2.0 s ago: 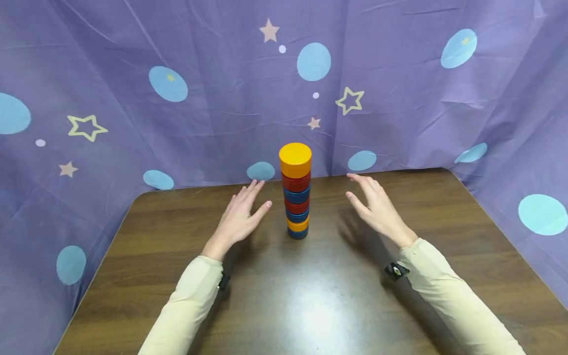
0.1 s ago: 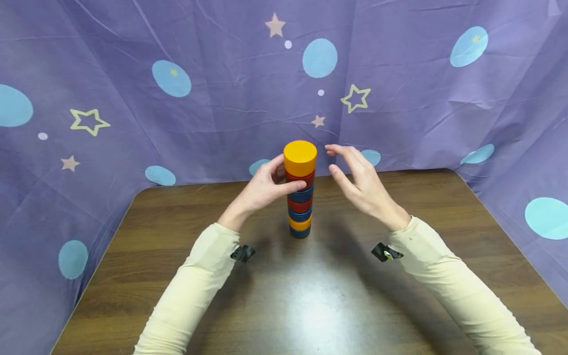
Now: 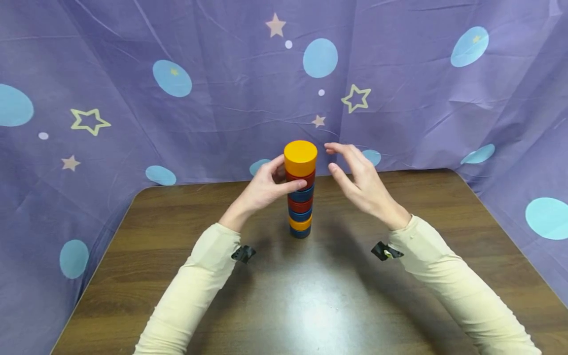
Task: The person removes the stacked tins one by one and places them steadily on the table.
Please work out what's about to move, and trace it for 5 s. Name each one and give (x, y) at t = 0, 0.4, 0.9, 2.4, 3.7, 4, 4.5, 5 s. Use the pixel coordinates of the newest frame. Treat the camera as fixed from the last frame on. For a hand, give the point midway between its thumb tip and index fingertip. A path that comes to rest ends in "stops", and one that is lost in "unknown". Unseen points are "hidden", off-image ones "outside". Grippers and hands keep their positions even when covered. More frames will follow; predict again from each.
round yellow tin: (300, 158) (300, 158) (300, 158) (332, 158) (340, 186) (338, 194) (335, 201) (335, 202)
right hand: (321, 156) (308, 152) (302, 148) (331, 155) (338, 185) (336, 192) (332, 200) (332, 200)

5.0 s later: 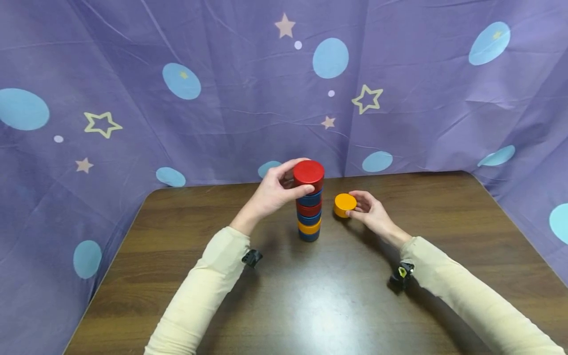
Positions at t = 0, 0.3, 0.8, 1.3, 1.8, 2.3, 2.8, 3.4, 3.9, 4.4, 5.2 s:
left hand: (307, 175) (306, 175) (307, 176) (304, 178) (306, 178) (306, 182) (306, 187) stops
right hand: (342, 203) (342, 203) (345, 201) (354, 187) (348, 190) (347, 193) (344, 191) (335, 178) (321, 171) (306, 172) (307, 171)

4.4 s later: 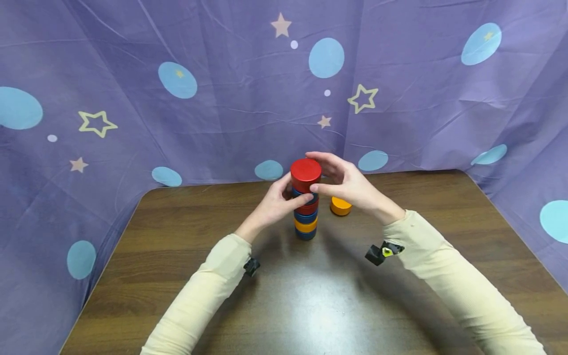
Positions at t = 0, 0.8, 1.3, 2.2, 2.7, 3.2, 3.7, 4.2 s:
round red tin: (306, 175) (311, 173) (323, 174) (347, 177) (352, 179) (358, 184) (363, 189) (367, 192)
right hand: (302, 171) (304, 169) (316, 171) (340, 176) (345, 177) (351, 183) (356, 187) (361, 191)

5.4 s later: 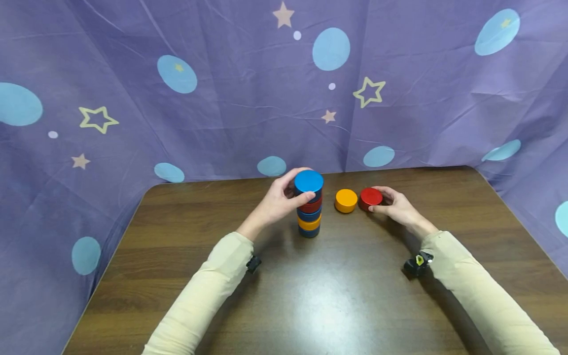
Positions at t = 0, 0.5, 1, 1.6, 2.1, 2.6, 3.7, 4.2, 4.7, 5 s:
round blue tin: (309, 185) (309, 185) (309, 185) (309, 185) (309, 185) (309, 185) (308, 185) (313, 184) (330, 181) (340, 181)
left hand: (308, 183) (307, 184) (308, 185) (307, 188) (305, 194) stops
right hand: (364, 198) (374, 187) (372, 180) (361, 178) (356, 177) (333, 185) (302, 182) (306, 181) (323, 178) (333, 178)

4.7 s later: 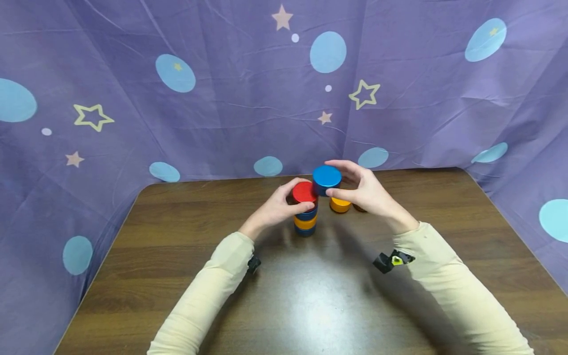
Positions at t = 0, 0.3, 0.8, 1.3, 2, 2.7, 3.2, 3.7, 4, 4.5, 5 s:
round blue tin: (327, 180) (336, 180) (350, 187) (363, 194) (375, 194) (384, 194) (389, 194) (391, 198) (388, 201) stops
right hand: (320, 177) (329, 178) (343, 184) (356, 191) (369, 192) (379, 192) (385, 191) (388, 195) (385, 197) (383, 198) (392, 188)

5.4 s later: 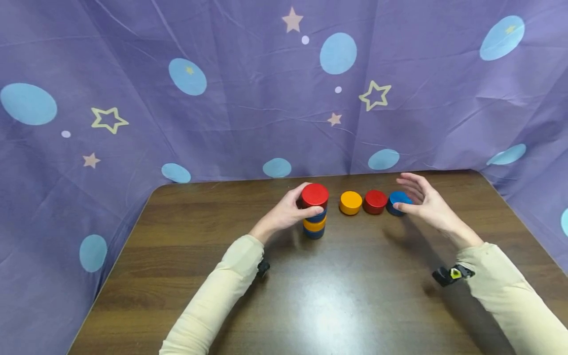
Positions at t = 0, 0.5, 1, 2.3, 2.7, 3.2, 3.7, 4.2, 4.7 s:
round red tin: (314, 197) (314, 197) (314, 197) (315, 199) (316, 199) (327, 198) (350, 198) (364, 198) (376, 201)
right hand: (390, 190) (371, 201) (357, 205) (309, 195) (310, 196) (320, 194) (344, 195) (359, 196) (370, 197)

